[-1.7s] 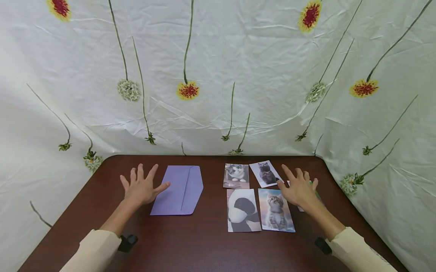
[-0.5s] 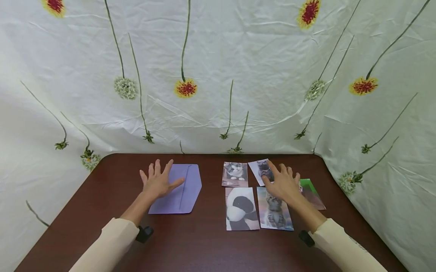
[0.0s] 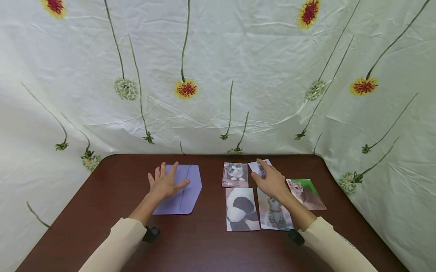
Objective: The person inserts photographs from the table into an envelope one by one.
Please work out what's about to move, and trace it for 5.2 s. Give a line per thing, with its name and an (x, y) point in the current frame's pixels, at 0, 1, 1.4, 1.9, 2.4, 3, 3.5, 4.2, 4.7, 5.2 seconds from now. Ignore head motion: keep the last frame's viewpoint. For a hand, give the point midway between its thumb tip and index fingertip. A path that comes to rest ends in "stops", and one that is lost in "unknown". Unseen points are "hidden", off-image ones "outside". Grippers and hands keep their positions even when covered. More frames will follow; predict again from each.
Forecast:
purple envelope: (178, 189) (178, 189) (178, 189) (178, 189) (178, 189) (180, 189) (181, 189) (186, 188) (190, 188) (192, 188)
left hand: (174, 171) (174, 175) (174, 178) (173, 179) (173, 180) (173, 178) (174, 177) (180, 177) (184, 177) (186, 176)
right hand: (247, 165) (233, 166) (226, 169) (218, 169) (215, 170) (215, 172) (220, 172) (237, 169) (260, 166) (281, 167)

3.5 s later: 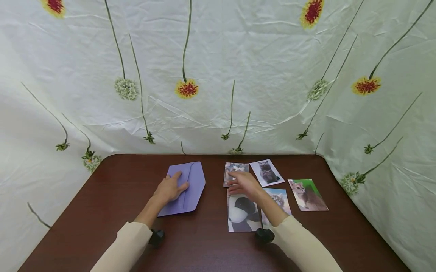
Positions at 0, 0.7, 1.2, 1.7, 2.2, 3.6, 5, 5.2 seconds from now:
purple envelope: (182, 189) (187, 188) (191, 188) stops
left hand: (175, 177) (182, 177) (186, 177) stops
right hand: (222, 172) (238, 169) (262, 166) (283, 167) (303, 172) (316, 183) (313, 185) (313, 185)

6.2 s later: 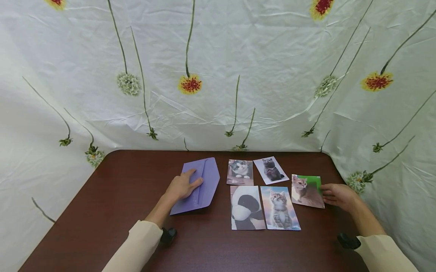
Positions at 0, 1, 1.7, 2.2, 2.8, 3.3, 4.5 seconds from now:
tan cat photo with green background: (307, 191) hidden (305, 180) (293, 175) (276, 173) (261, 169) (225, 172)

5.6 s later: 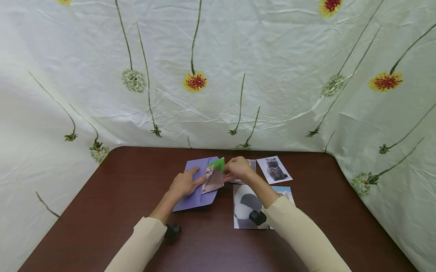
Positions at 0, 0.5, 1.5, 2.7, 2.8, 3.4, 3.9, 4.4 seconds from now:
tan cat photo with green background: (214, 175) (211, 177) (207, 179) stops
right hand: (215, 169) (209, 172) (202, 176) (198, 174) (198, 174) (199, 173) (208, 168) (224, 164)

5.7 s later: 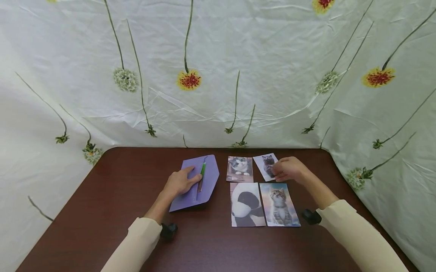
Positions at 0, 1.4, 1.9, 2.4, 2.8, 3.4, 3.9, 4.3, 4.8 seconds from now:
right hand: (263, 168) (278, 180) (278, 182) (277, 182) (276, 182) stops

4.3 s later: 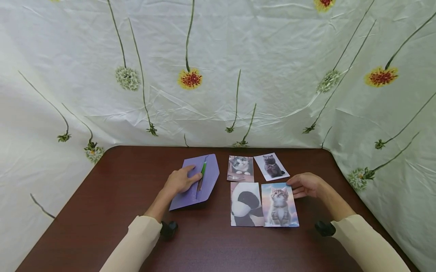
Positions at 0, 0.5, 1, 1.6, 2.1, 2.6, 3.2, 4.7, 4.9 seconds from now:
tabby kitten photo with pastel background: (280, 205) (278, 202) (281, 199) (287, 190) (276, 181) (261, 174) (241, 168) (215, 176) (214, 176)
right hand: (276, 184) (276, 185) (278, 181) (285, 174) (277, 167) (264, 162) (247, 156) (220, 163) (219, 163)

